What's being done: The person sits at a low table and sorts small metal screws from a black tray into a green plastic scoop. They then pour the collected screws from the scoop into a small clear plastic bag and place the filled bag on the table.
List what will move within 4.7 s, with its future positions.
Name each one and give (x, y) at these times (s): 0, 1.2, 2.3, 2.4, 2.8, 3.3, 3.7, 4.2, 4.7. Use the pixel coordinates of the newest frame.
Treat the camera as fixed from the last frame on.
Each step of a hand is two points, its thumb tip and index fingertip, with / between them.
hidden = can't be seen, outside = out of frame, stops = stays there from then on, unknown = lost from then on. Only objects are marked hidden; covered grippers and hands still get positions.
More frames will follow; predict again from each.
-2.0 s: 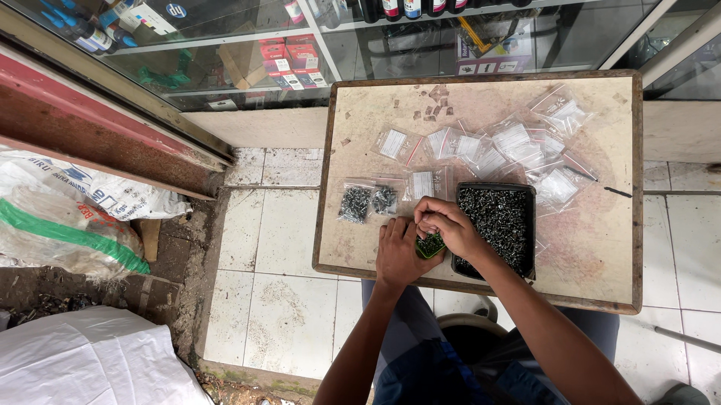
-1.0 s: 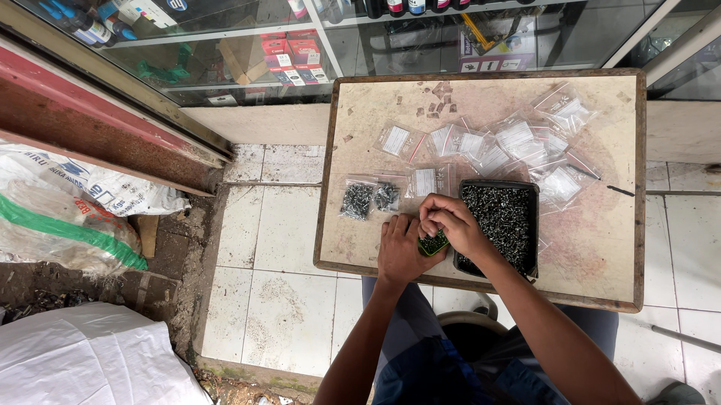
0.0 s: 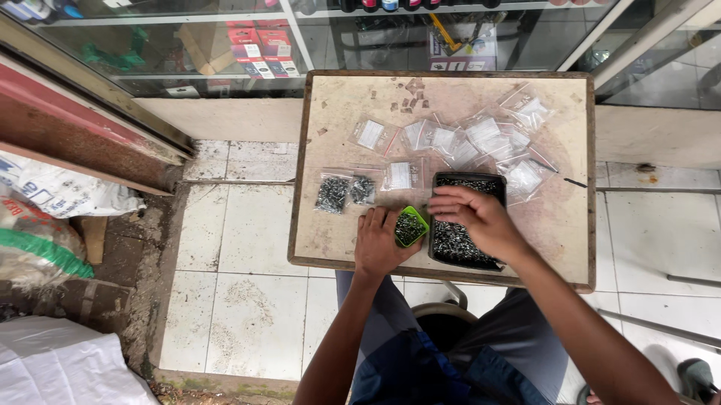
right hand: (458, 212)/(433, 192) (481, 214)/(475, 206) (408, 214)/(402, 212) (406, 217)/(399, 213) (414, 220)/(400, 215) (418, 218)/(412, 217) (405, 208)/(403, 205) (406, 211)/(405, 208) (413, 214)/(402, 205)

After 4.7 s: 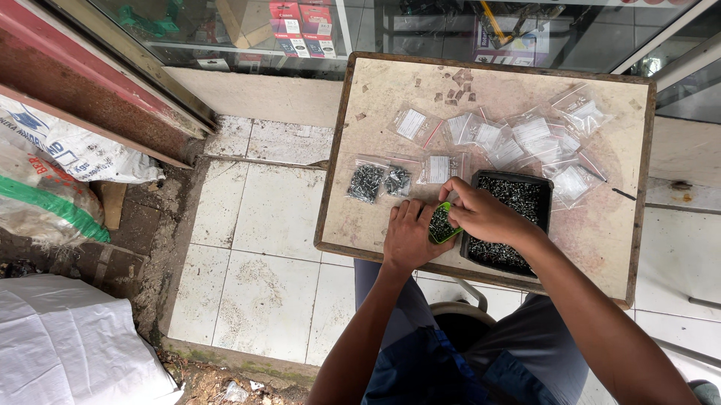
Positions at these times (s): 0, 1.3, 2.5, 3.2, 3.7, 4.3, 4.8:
left hand: (454, 237)/(437, 206) (417, 208)/(418, 196) (444, 247)/(437, 211) stops
right hand: (452, 211)/(441, 200) (451, 205)/(453, 205) (450, 214)/(447, 203) (452, 217)/(437, 197) (452, 220)/(435, 204) (451, 219)/(438, 207) (450, 218)/(443, 217)

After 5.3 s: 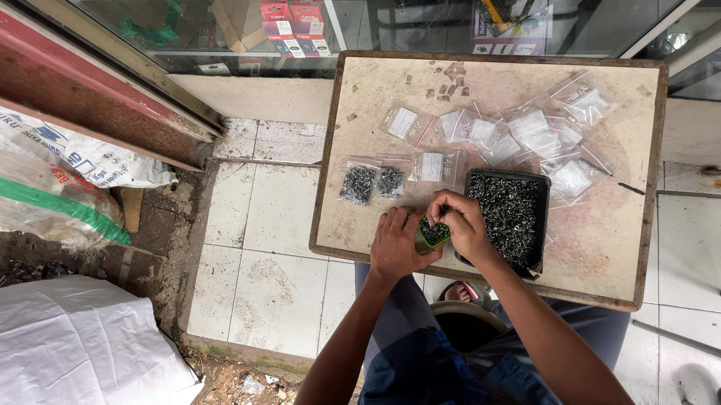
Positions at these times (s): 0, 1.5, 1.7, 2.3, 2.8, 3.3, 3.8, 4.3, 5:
right hand: (439, 219)/(434, 220) (449, 202)/(436, 197) (446, 206)/(431, 207) (448, 212)/(429, 200) (446, 200)/(427, 199) (441, 209)/(431, 200) (439, 224)/(429, 213) (448, 228)/(434, 216) (453, 229)/(440, 218)

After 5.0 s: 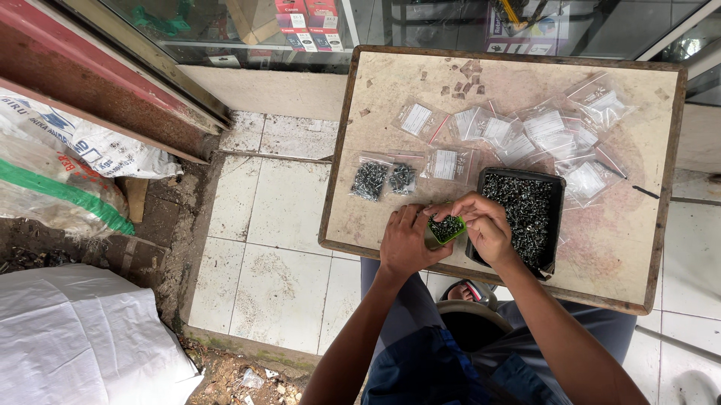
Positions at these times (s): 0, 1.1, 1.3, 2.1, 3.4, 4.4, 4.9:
left hand: (450, 240)/(433, 214) (425, 213)/(424, 198) (425, 207)/(426, 203) (474, 209)/(473, 195) (460, 220)/(465, 208) (453, 238)/(439, 197) (453, 238)/(443, 196)
right hand: (465, 228)/(452, 217) (528, 242)/(519, 232) (545, 255)/(535, 247) (533, 263)/(531, 262) (539, 267)/(533, 267) (523, 226)/(515, 205) (502, 221)/(495, 220)

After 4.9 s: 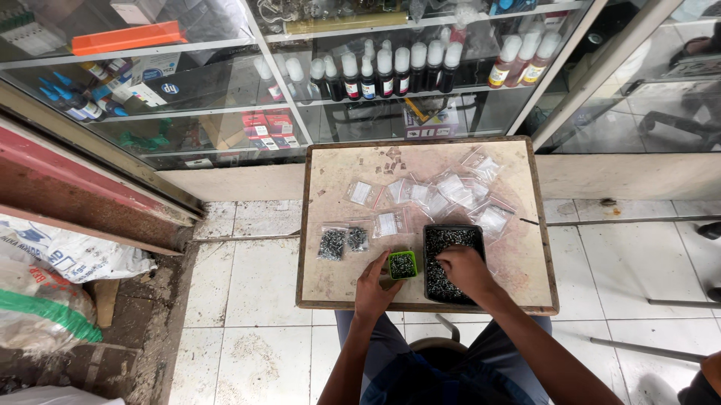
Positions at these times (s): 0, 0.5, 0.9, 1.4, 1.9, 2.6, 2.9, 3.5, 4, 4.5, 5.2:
right hand: (439, 260)/(435, 260) (446, 262)/(442, 252) (416, 258)/(409, 247) (411, 260)/(407, 242) (426, 250)/(422, 234) (452, 256)/(445, 249) (456, 248)/(451, 242) (418, 257)/(413, 253) (440, 269)/(435, 263) (457, 254)/(450, 249) (445, 262)/(440, 250)

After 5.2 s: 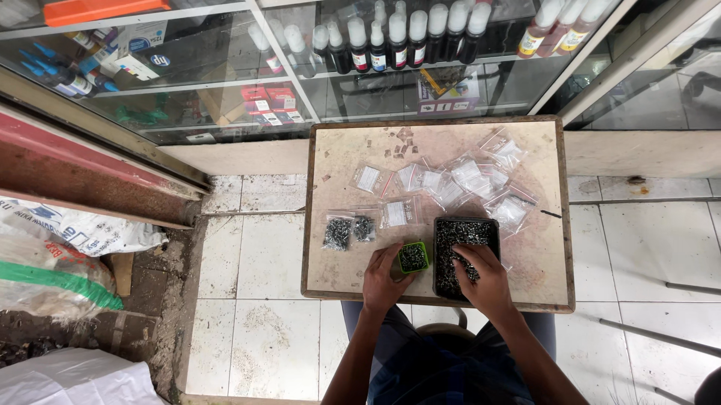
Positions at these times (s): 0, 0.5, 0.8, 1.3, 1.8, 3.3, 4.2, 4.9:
green plastic scoop: (413, 258) (441, 274) (457, 272) (463, 266) (467, 264) (465, 254) (465, 230) (466, 224)
small clear plastic bag: (398, 213) (398, 213) (398, 213) (414, 221) (422, 251) (438, 263) (443, 244) (444, 242)
left hand: (415, 271)/(402, 242) (437, 286)/(421, 243) (415, 249)/(412, 210) (413, 233)/(420, 207) (433, 260)/(423, 223) (453, 267)/(445, 238) (463, 243)/(442, 218) (466, 238)/(442, 214)
right hand: (457, 259)/(452, 247) (450, 291)/(450, 250) (463, 286)/(463, 252) (467, 280)/(471, 247) (468, 277)/(476, 244) (472, 271)/(465, 240) (485, 248)/(457, 223) (492, 238)/(461, 218)

